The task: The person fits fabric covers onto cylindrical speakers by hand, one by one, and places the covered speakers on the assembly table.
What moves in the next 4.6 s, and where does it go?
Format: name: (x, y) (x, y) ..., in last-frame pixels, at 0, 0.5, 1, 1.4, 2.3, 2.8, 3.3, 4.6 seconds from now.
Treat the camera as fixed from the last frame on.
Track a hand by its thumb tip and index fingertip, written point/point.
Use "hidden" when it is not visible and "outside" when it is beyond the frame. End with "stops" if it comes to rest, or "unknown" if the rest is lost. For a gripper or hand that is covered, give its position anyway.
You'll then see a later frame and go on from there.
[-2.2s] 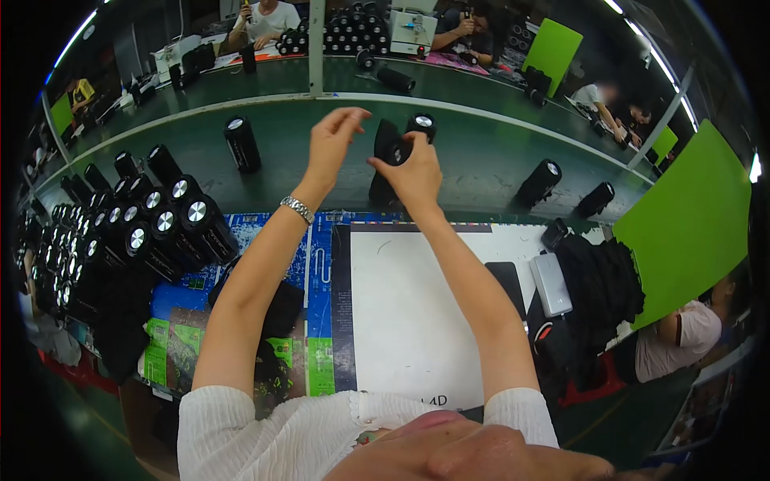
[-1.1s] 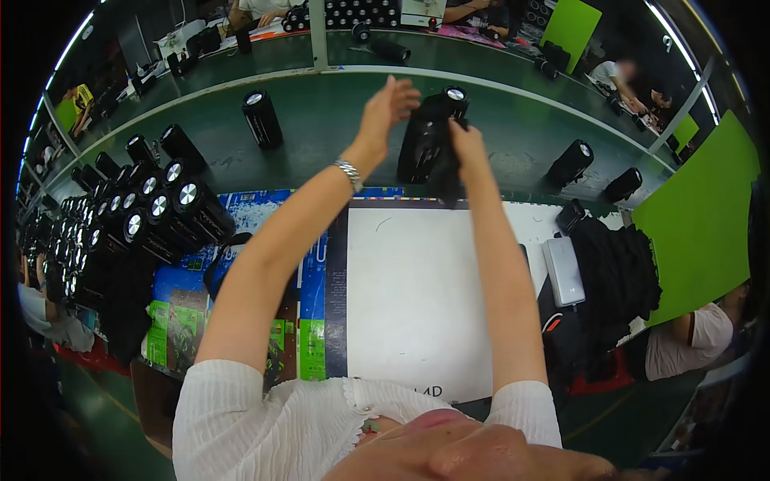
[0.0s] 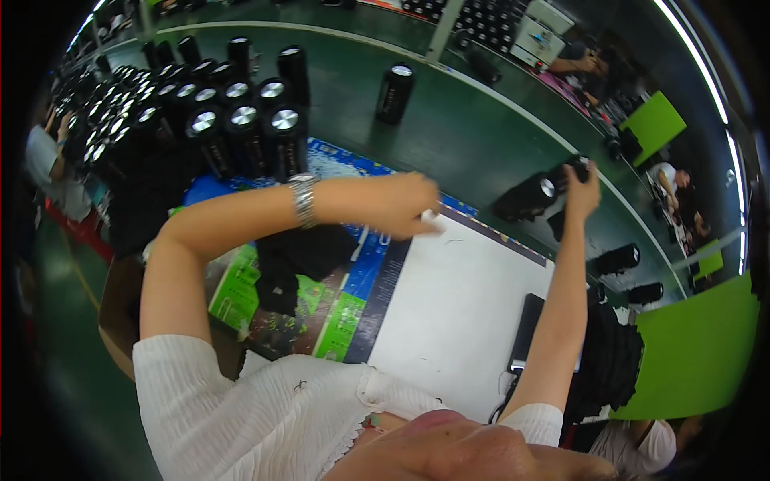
black cylindrical speaker: (570, 174) (289, 152) (211, 165) (217, 167) stops
black cylindrical speaker: (393, 94) (393, 94) (393, 94) (393, 94) (393, 94) (393, 94) (393, 94) (479, 168)
black fabric piece: (558, 222) (520, 213) (440, 197) (313, 179) (390, 270) (410, 247) (490, 245) (503, 208)
black fabric cover: (307, 250) (289, 245) (268, 249) (285, 247) (356, 203) (353, 193) (447, 193) (495, 153)
left hand: (433, 236)/(432, 212) (289, 288)/(310, 260) (292, 278)/(304, 249) (284, 224)/(287, 207) (345, 188)/(347, 182) (346, 173)/(365, 161) (430, 157)/(447, 164) (496, 129)/(489, 140)
right hand: (567, 165)/(592, 160) (309, 171)/(322, 108) (200, 188)/(196, 141) (287, 166)/(292, 139) (363, 210)/(374, 193) (427, 172)/(413, 163) (494, 173)/(485, 169) (506, 156)/(508, 165)

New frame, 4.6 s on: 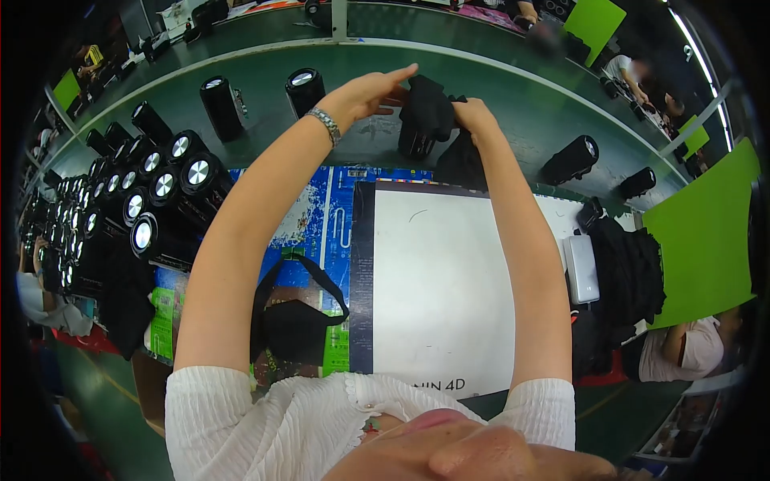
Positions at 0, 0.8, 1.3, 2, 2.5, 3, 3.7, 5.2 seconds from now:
black cylindrical speaker: (420, 126) (442, 127) (441, 89) (462, 131) (488, 139) (508, 125) (584, 168) (584, 168)
black fabric piece: (460, 159) (464, 188) (463, 184) (473, 189) (484, 184) (485, 171) (541, 158) (471, 179)
black fabric cover: (427, 106) hidden hidden hidden hidden hidden hidden (439, 93)
left hand: (418, 81)/(417, 95) (432, 98)/(431, 96) (391, 64)/(411, 56) (455, 101)/(447, 108) (497, 100)/(485, 95) (482, 80)/(496, 94) (483, 93)/(489, 102) (429, 59)/(439, 65)
right hand: (442, 104)/(448, 113) (460, 137)/(466, 139) (508, 95)/(446, 95) (466, 113)/(478, 116) (479, 107)/(484, 119) (514, 86)/(507, 96) (596, 113)/(583, 120) (480, 71)/(472, 70)

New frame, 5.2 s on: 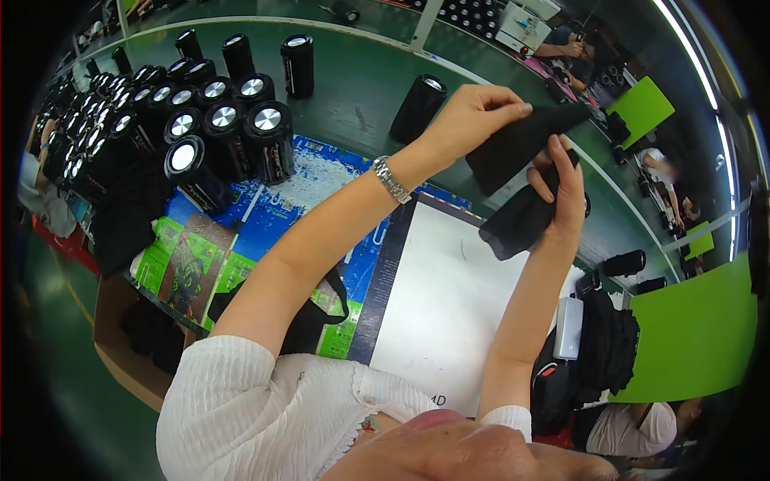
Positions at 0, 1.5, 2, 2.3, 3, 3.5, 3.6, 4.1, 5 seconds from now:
black cylindrical speaker: hidden (498, 179) (504, 195) (509, 190) (527, 161) (488, 212) (480, 209) (470, 202) (480, 211)
black fabric piece: (520, 221) (505, 232) (511, 239) (513, 247) (495, 262) (492, 281) (494, 284) (492, 278) (462, 262)
black fabric cover: (520, 142) (514, 173) (503, 186) hidden hidden hidden hidden hidden hidden
left hand: (525, 112)/(528, 119) (503, 164)/(496, 174) (516, 176)/(511, 184) (506, 179)/(499, 179) (523, 114)/(542, 135) (525, 185)/(523, 181) (519, 188)/(514, 189) (526, 193)/(524, 188) (514, 162)/(515, 178)
right hand: (559, 138)/(551, 133) (527, 186)/(520, 191) (527, 193)/(526, 197) (526, 204)/(527, 204) (569, 193)/(546, 189) (491, 223)/(522, 209) (487, 225)/(519, 209) (485, 216)/(502, 207) (537, 209)/(520, 208)

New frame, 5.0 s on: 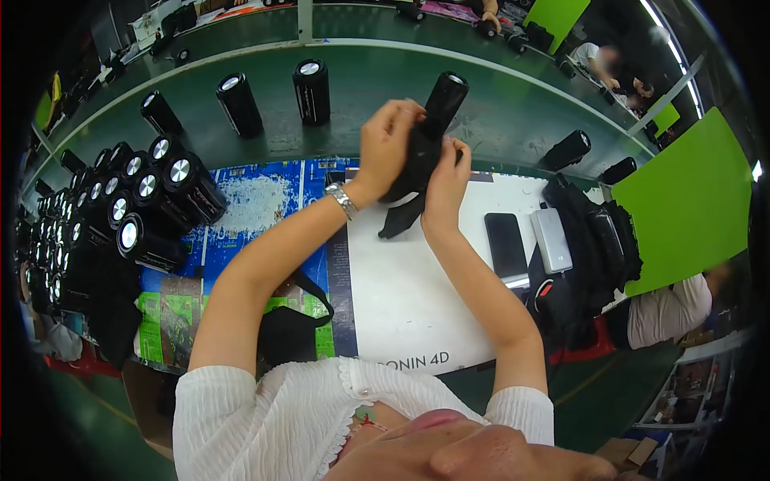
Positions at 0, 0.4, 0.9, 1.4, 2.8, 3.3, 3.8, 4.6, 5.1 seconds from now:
black cylindrical speaker: (413, 162) (395, 153) (422, 146) (431, 113) (477, 116) stops
black fabric piece: (401, 218) (412, 203) (420, 210) (408, 148) (252, 248) (364, 223) (472, 219) (471, 198) (480, 151)
black fabric cover: (286, 334) (286, 334) (286, 334) (286, 334) (227, 207) (276, 173) (402, 178) (418, 144) (452, 109)
left hand: (402, 103)/(417, 118) (360, 104)/(407, 120) (395, 117)/(406, 136) (366, 120)/(364, 122) (215, 224)/(215, 232) (271, 161)/(275, 135) (383, 140)/(387, 144) (400, 100)/(420, 106) (436, 86)/(432, 75)
right hand: (453, 138)/(437, 144) (419, 117)/(417, 123) (445, 138)/(440, 130) (408, 106)/(450, 94) (229, 261)/(231, 238) (289, 161)/(273, 152) (410, 164)/(416, 155) (438, 130)/(439, 129) (480, 90)/(485, 88)

